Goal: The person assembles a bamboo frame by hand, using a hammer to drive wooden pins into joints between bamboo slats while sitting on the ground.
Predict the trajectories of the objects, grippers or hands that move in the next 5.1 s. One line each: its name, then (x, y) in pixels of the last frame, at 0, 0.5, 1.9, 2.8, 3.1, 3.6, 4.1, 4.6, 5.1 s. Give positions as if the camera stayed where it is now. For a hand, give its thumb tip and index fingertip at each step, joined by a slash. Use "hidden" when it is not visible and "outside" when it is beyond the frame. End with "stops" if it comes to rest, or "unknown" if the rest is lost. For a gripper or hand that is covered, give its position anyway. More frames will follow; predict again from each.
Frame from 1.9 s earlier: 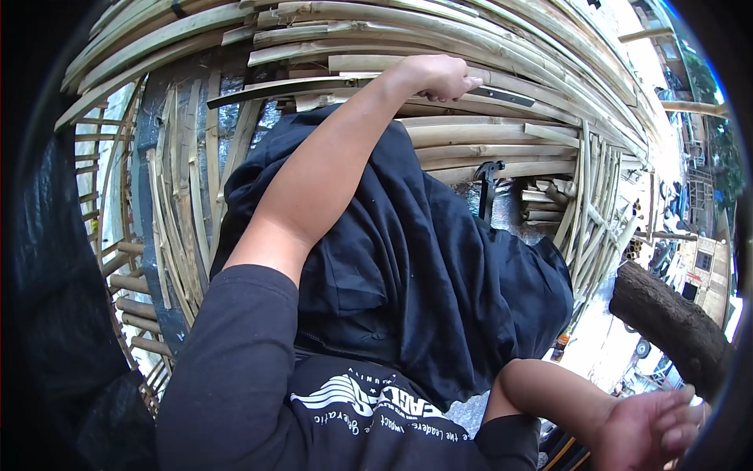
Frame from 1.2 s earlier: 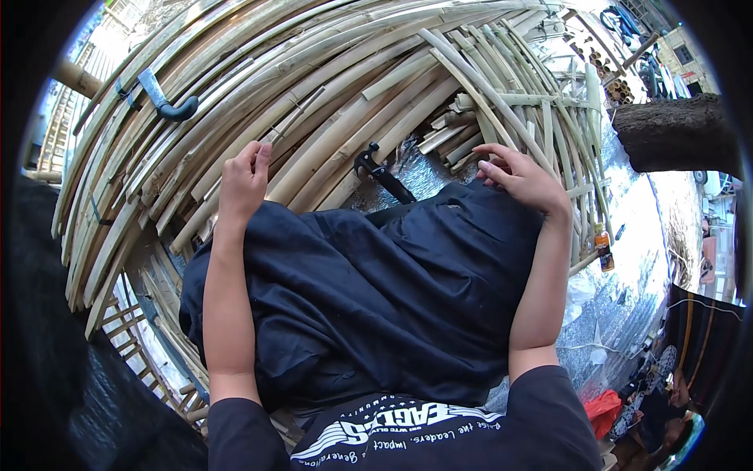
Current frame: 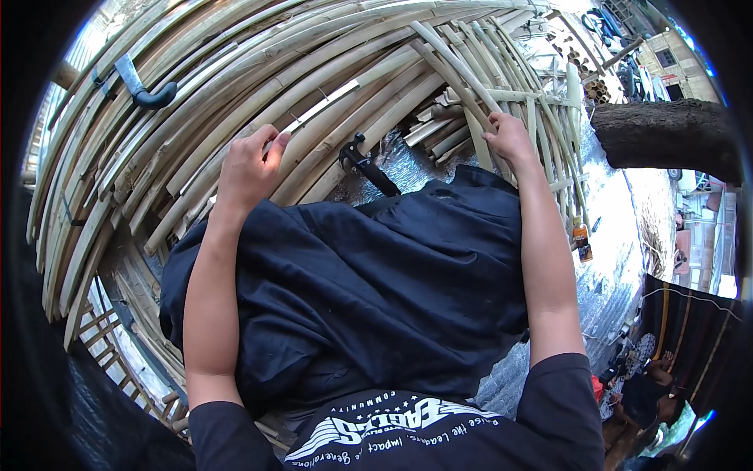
long bamboo slat with two nails: (268, 146) (269, 142) (266, 145) (264, 151) (268, 154) (269, 154) (271, 148) (237, 138) (135, 163)
flat tapered bamboo slat: (480, 115) (480, 115) (480, 115) (480, 115) (480, 115) (478, 109) (482, 62) (381, 56) (274, 58)
pale narrow bamboo strip: (489, 101) (494, 104) (513, 94) (499, 106) stops
left hand: (286, 133)/(276, 141) (289, 131)/(280, 138) (286, 135)/(276, 138) (289, 139)/(278, 144) (295, 140)/(281, 147) (295, 140)/(283, 148) (291, 140)/(279, 148) (238, 119)/(246, 144) (118, 171)/(149, 175)
right hand: (485, 136)/(492, 122) (500, 113)/(510, 107) (523, 105)/(524, 102) (488, 110)/(493, 100) (481, 118)/(488, 109) (481, 125)/(486, 110) (491, 82)/(488, 65) (413, 77)/(401, 58) (325, 62)/(311, 51)

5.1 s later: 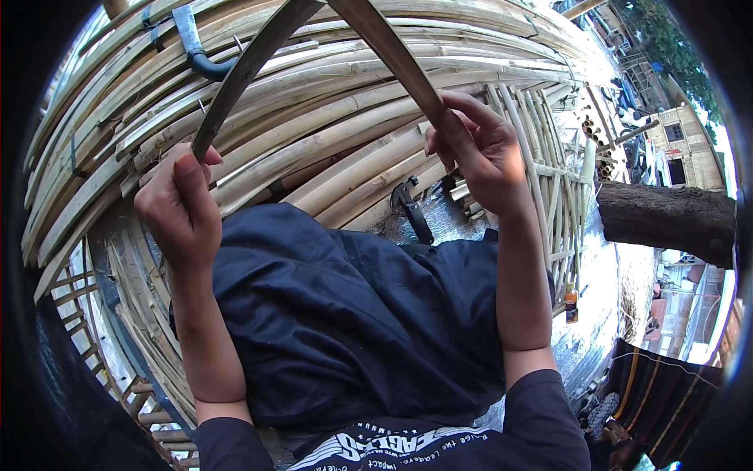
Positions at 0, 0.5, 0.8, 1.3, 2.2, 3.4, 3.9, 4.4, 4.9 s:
long bamboo slat with two nails: (202, 141) (240, 136) (227, 153) (299, 326) hidden (301, 308) (371, 333) (427, 367) (424, 377)
flat tapered bamboo slat: (429, 104) (411, 123) (438, 117) (419, 158) (419, 160) (443, 198) (543, 274) (586, 301) (569, 283)
left hand: (185, 145)/(210, 160) (243, 136)/(236, 154) (237, 155)/(220, 171) (306, 360)/(232, 314) unknown
right hand: (444, 115)/(427, 96) (430, 131)/(411, 140) (451, 131)/(429, 152) (454, 197)/(434, 204) (452, 206)/(441, 221) (447, 263)/(422, 227) (526, 354)/(505, 226) (566, 365)/(559, 233) (528, 347)/(547, 242)

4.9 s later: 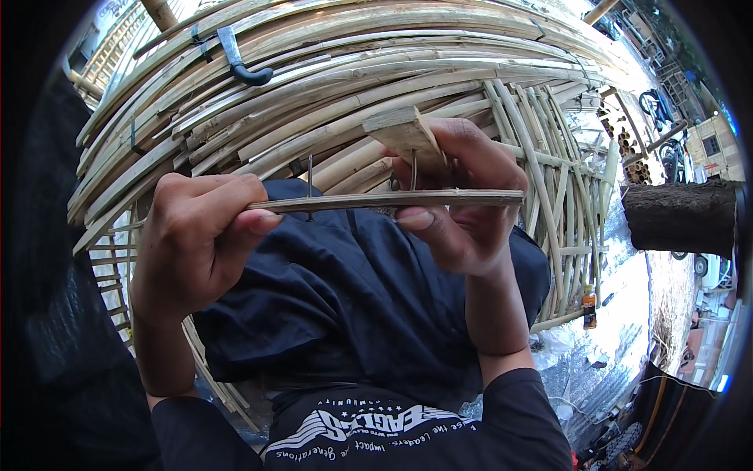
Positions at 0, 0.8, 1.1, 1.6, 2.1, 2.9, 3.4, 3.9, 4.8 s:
long bamboo slat with two nails: (294, 205) (295, 209) (298, 210) (304, 200) (317, 199) (313, 193) (319, 172) (332, 174) (334, 183)
flat tapered bamboo slat: (420, 150) (404, 189) (404, 190) (414, 177) (436, 183) (448, 197) (434, 153) (465, 144) (460, 154)
left hand: (277, 210)/(245, 216) (281, 213)/(252, 213) (286, 215)/(253, 215) (297, 211)/(264, 207) (310, 206)/(274, 203) (279, 148)/(275, 147) (275, 50)/(275, 47) (283, 54)/(290, 45) (313, 62)/(315, 58)
right hand: (399, 216)/(409, 131) (376, 231)/(387, 172) (387, 231)/(390, 176) (400, 218)/(435, 125) (425, 219)/(444, 170) (424, 234)/(430, 170) (473, 225)/(469, 158) (535, 214)/(533, 149) (540, 215)/(549, 161)

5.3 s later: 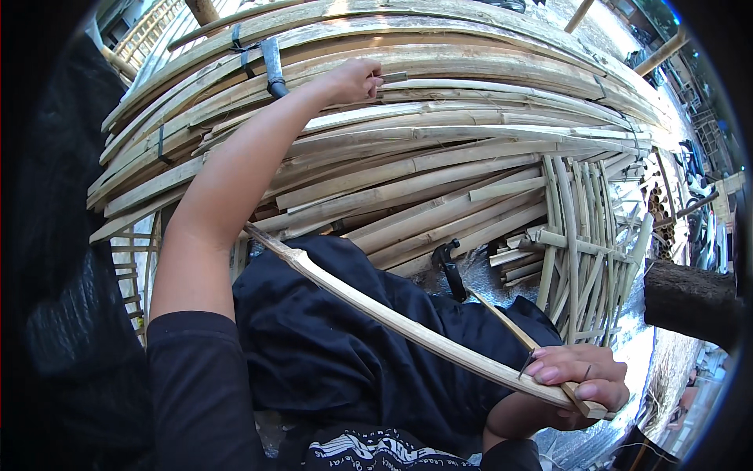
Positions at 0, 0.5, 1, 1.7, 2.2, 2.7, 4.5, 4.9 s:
long bamboo slat with two nails: (406, 327) (431, 338) (401, 320) (417, 297) (415, 300) (409, 297) (462, 320) (462, 304)
flat tapered bamboo slat: (529, 344) (547, 351) (520, 339) (523, 325) (530, 322) (533, 319) (540, 373) (540, 363)
thick bamboo stick with knotted end: (359, 81) (337, 78) (326, 86) (326, 86) (319, 82) (328, 32) hidden (133, 240)
left hand: (381, 81)/(375, 81) (358, 75)/(352, 79) (333, 95)/(343, 75) (327, 83)/(337, 75) (326, 78)/(332, 67) (337, 36)/(339, 31) unknown
right hand: (551, 418)/(581, 383) (560, 422)/(591, 387) (559, 433)/(589, 400) (589, 412)/(612, 384) (584, 414)/(607, 381) (564, 414)/(602, 380) (561, 366)/(584, 329) (564, 358)/(588, 322)

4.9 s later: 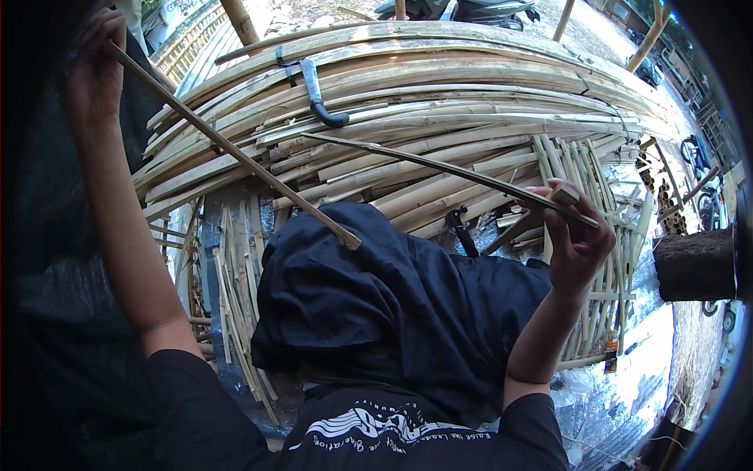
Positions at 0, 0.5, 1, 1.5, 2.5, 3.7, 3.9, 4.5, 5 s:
long bamboo slat with two nails: (456, 171) (463, 169) (484, 146) (516, 119) (546, 127) (562, 130) (527, 175) stops
flat tapered bamboo slat: (529, 220) (535, 220) (546, 217) (561, 214) (574, 217) (603, 233) (612, 249) (601, 239) (598, 231)
thick bamboo stick with knotted end: (226, 144) (238, 139) (240, 135) (256, 87) (530, 119) (513, 161) (540, 164) (577, 186) (574, 183)
right hand: (546, 210)/(554, 178) (556, 210)/(563, 179) (576, 204)/(586, 176) (598, 196)/(609, 170) (612, 209)/(621, 185) (638, 261)/(647, 219) (616, 274)/(626, 229) (606, 265)/(611, 220) (607, 254)/(606, 206)

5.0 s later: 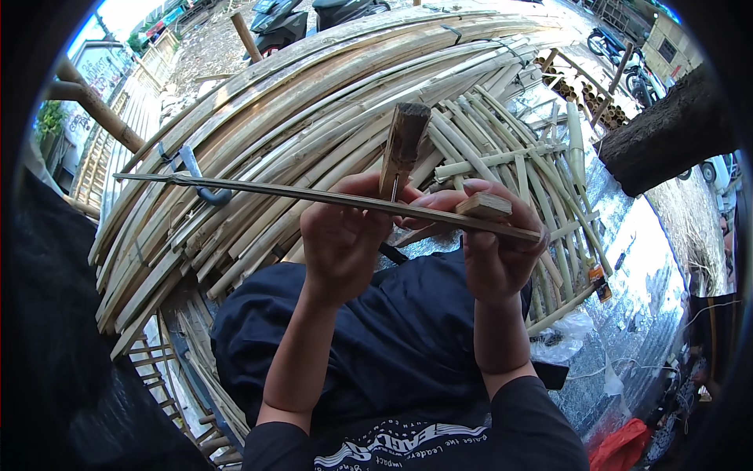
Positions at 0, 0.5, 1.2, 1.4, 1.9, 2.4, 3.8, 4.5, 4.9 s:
long bamboo slat with two nails: (335, 198) (327, 202) (315, 227) (316, 226) (313, 230) (275, 155) (171, 183) (164, 181) (145, 173)
flat tapered bamboo slat: (467, 212) (453, 210) (447, 226) (446, 226) (444, 231) (376, 172) (253, 176) (259, 163) (242, 139)
thick bamboo stick with knotted end: (393, 179) (382, 186) (367, 201) (367, 200) (363, 205) (318, 164) (227, 188) (223, 165) (193, 148)
left hand: (390, 206)/(391, 160) (392, 244)/(373, 154) (371, 252)/(362, 162) (368, 253)/(363, 166) (362, 255)/(356, 166) (295, 150)/(305, 109) (150, 187)/(201, 100) (164, 169)/(210, 119) (136, 169)/(171, 106)
right hand: (487, 238)/(471, 171) (463, 231)/(453, 179) (448, 250)/(438, 197) (451, 255)/(439, 201) (447, 258)/(439, 204) (386, 141)/(380, 109) (262, 202)/(237, 143) (270, 201)/(238, 179) (259, 189)/(232, 165)

